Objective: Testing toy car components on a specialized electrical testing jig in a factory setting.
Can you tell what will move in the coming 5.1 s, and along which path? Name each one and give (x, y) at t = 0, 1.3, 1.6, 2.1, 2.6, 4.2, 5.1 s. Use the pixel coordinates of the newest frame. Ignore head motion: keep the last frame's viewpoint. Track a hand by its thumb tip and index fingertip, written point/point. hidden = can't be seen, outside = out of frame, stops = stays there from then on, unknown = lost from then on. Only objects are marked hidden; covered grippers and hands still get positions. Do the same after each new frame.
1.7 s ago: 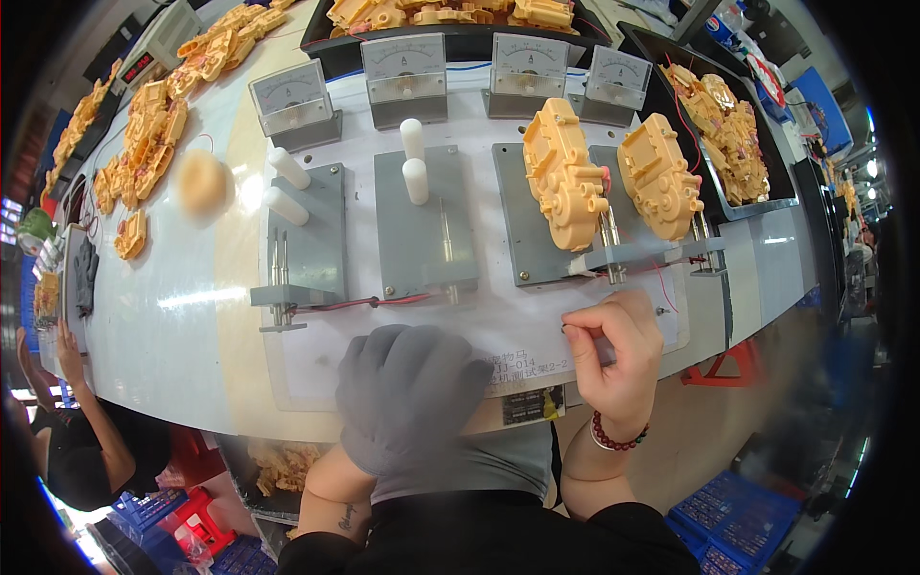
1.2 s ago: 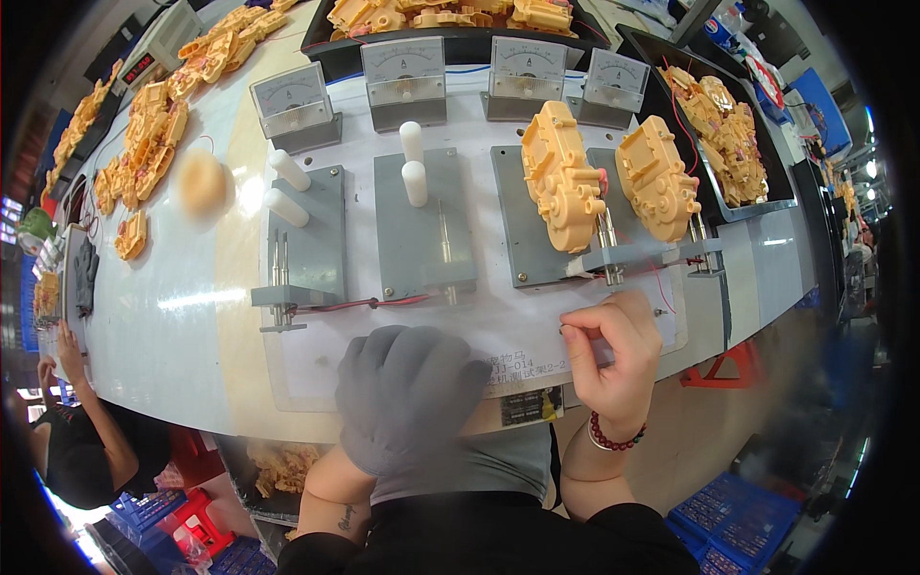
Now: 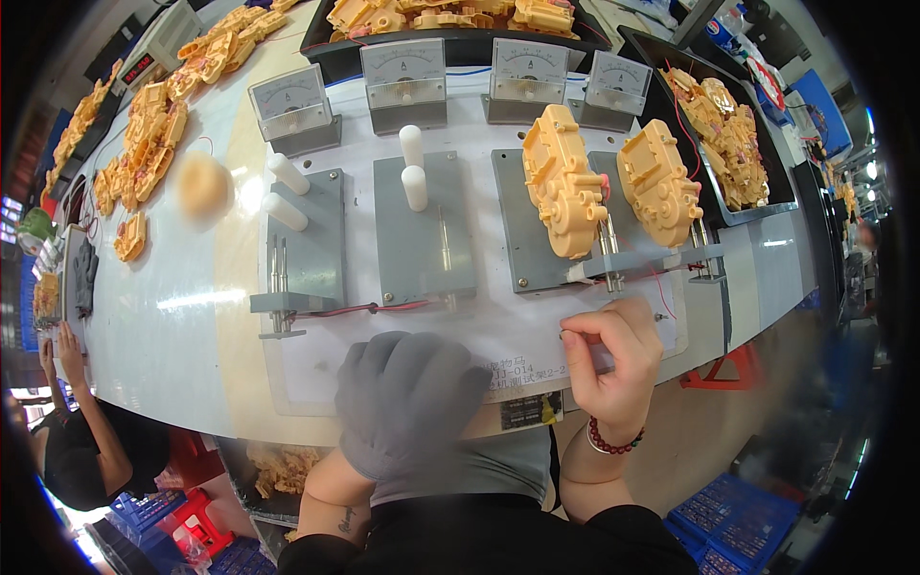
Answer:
orange plastic toy gearbox: (563, 181) (563, 181) (563, 181) (563, 181) (563, 181) (142, 509) hidden
left hand: (464, 376)/(473, 363) (471, 367)/(454, 373) (472, 368)/(454, 374) (473, 368)/(455, 371) (467, 369)/(457, 367) (142, 526)/(133, 521) (238, 416)/(236, 407)
right hand: (574, 333)/(575, 329) (575, 333)/(577, 327) (571, 342)/(577, 337) (571, 351)/(577, 341) (577, 342)/(577, 339) (667, 284)/(670, 283) (648, 302)/(659, 308)

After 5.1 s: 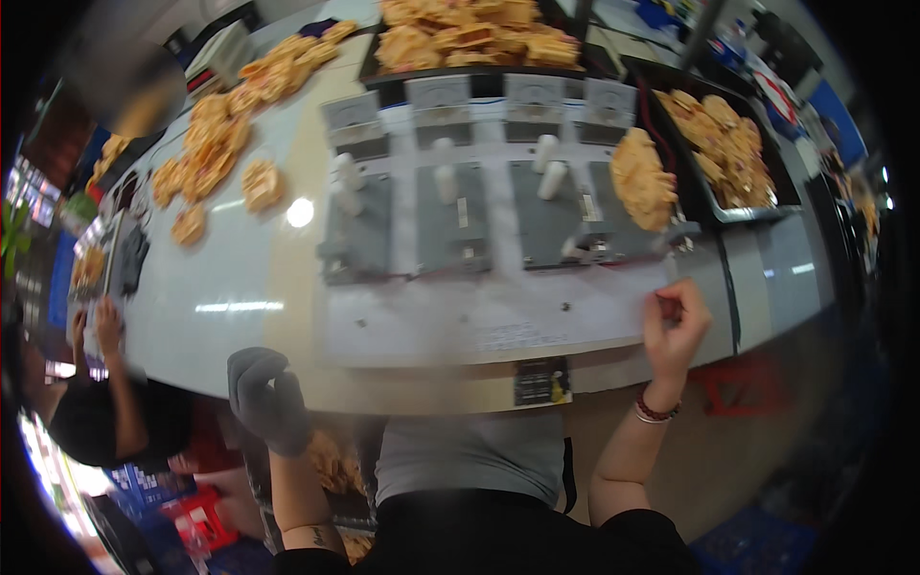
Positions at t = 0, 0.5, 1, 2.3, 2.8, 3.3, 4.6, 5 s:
orange plastic toy gearbox: (643, 178) (643, 178) (643, 178) (643, 178) (643, 178) (643, 178) outside hidden
left hand: (277, 371)/(278, 359) (355, 316)/(361, 311) (368, 327)/(362, 319) (372, 326)/(365, 317) (370, 326)/(365, 318) (455, 274)/(467, 263) outside outside
right hand: (650, 295)/(661, 301) (647, 305)/(657, 313) (651, 307)/(659, 311) (657, 299)/(663, 300) (659, 297)/(662, 300) (672, 290)/(685, 280) (628, 311)/(655, 301) (628, 315)/(657, 304)

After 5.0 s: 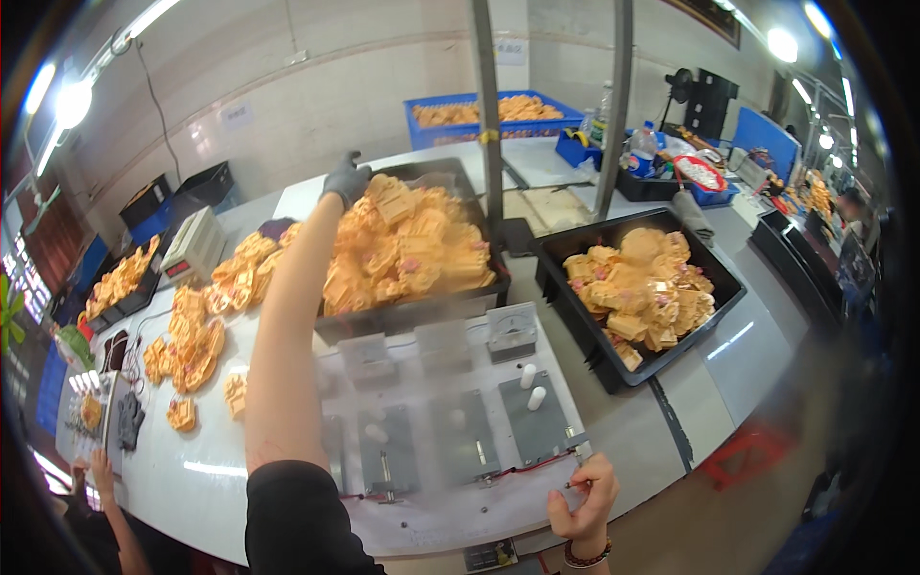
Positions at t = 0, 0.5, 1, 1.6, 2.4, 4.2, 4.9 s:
orange plastic toy gearbox: hidden (276, 266) (299, 178) hidden hidden hidden hidden
orange plastic toy gearbox: (236, 395) (236, 395) (236, 395) (236, 395) (236, 395) (266, 452) (282, 431)
left hand: (369, 170)/(355, 155) (301, 292)/(287, 274) (303, 195)/(290, 183) (429, 245)/(408, 206) (306, 214)/(297, 187) (278, 449)/(271, 436) (287, 436)/(293, 438)
right hand: (550, 493)/(574, 480) (555, 502)/(587, 486) (554, 502)/(583, 487) (550, 505)/(580, 488) (555, 494)/(578, 481) (569, 509)/(601, 490) (325, 544)/(307, 514)

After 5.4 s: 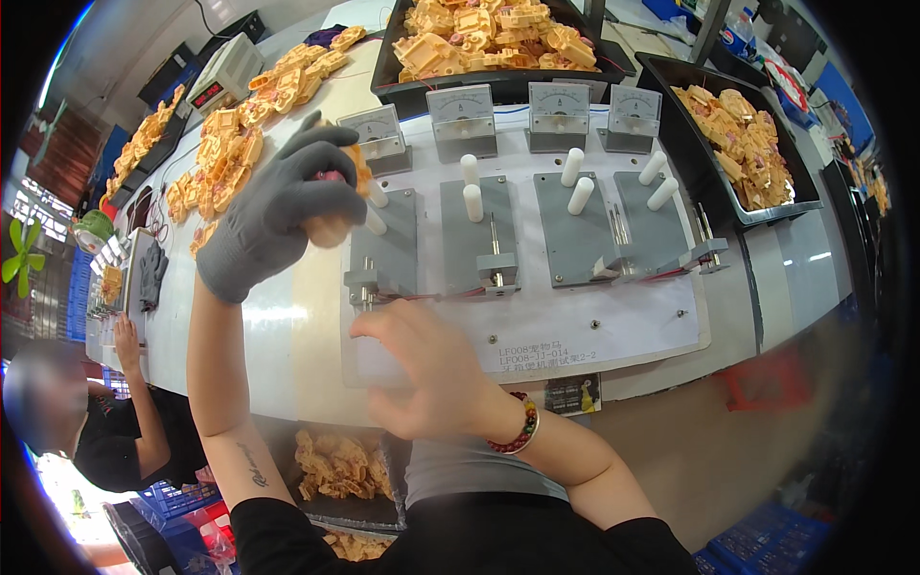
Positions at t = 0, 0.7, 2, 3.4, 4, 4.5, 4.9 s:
orange plastic toy gearbox: (338, 190) (365, 220) stops
orange plastic toy gearbox: (203, 239) hidden (296, 193) (470, 201) stops
orange plastic toy gearbox: (234, 170) (234, 170) (234, 170) (234, 170) (246, 187) (277, 232) (269, 248)
left hand: (332, 217)/(347, 210) (244, 209)/(209, 181) (292, 180)/(285, 134) (412, 185)/(444, 147) (266, 200)/(255, 205) (282, 233)/(264, 205) (267, 231)/(283, 182)
right hand: (376, 383)/(360, 331) (496, 385)/(523, 320) (489, 357)/(495, 315) (533, 361)/(549, 305) (667, 380)/(683, 351) (607, 337)/(640, 290) (600, 338)/(617, 281)

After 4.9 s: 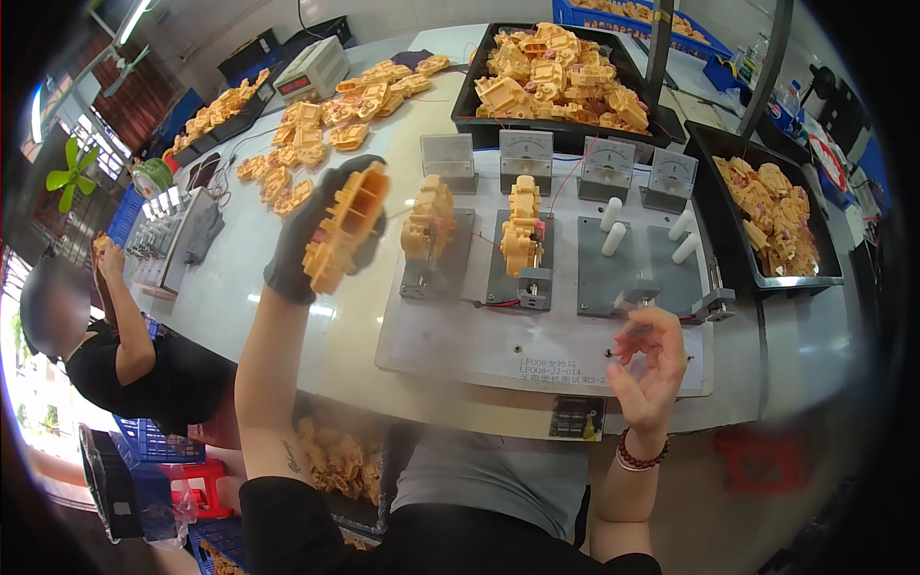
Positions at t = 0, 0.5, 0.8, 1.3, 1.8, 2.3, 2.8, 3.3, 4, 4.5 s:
orange plastic toy gearbox: (345, 226) (600, 211) (605, 232) (617, 242) stops
orange plastic toy gearbox: (293, 197) (293, 197) (293, 197) (293, 197) (316, 207) (323, 223) (680, 193) (687, 260) (692, 246) (692, 246)
left hand: (346, 212)/(366, 177) (627, 184)/(619, 176) (584, 199)/(607, 193) (384, 111)/(380, 102) (308, 197)/(303, 199) (323, 205)/(323, 223) (689, 149)/(680, 152) (689, 246)/(680, 234) (428, 331)/(426, 330) (423, 340)/(413, 344)
right hand: (612, 365)/(634, 316) (604, 367)/(625, 316) (599, 371)/(624, 319) (696, 369)/(734, 320) (702, 328)/(727, 292) (707, 345)/(731, 307) (688, 354)/(716, 323) (682, 351)/(712, 322) (683, 357)/(689, 362) (585, 387)/(589, 386)

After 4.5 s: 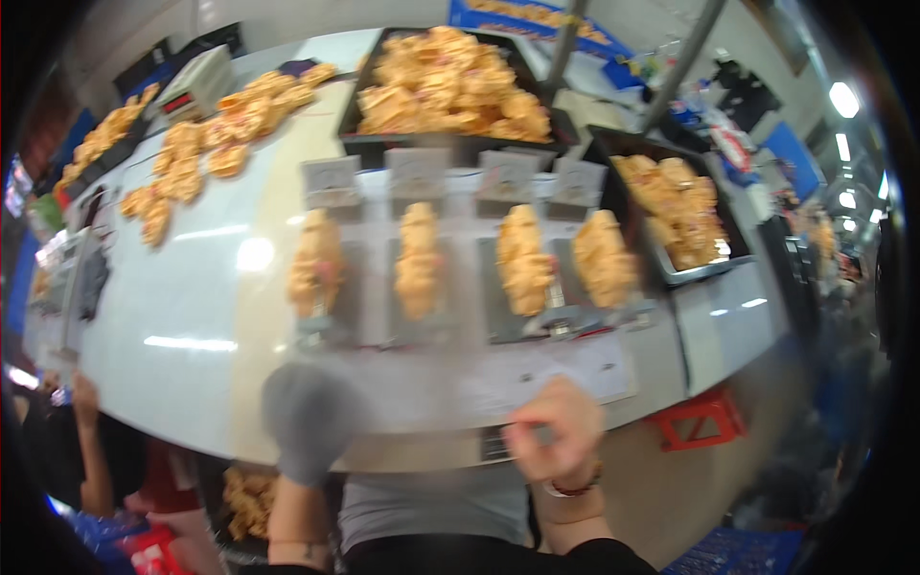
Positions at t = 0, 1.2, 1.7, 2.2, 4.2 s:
left hand: (330, 389)/(320, 395) (325, 383)/(314, 394) (319, 379)/(309, 385) (320, 380)/(309, 385) (315, 372)/(303, 386)
right hand: (512, 418)/(517, 419) outside unknown

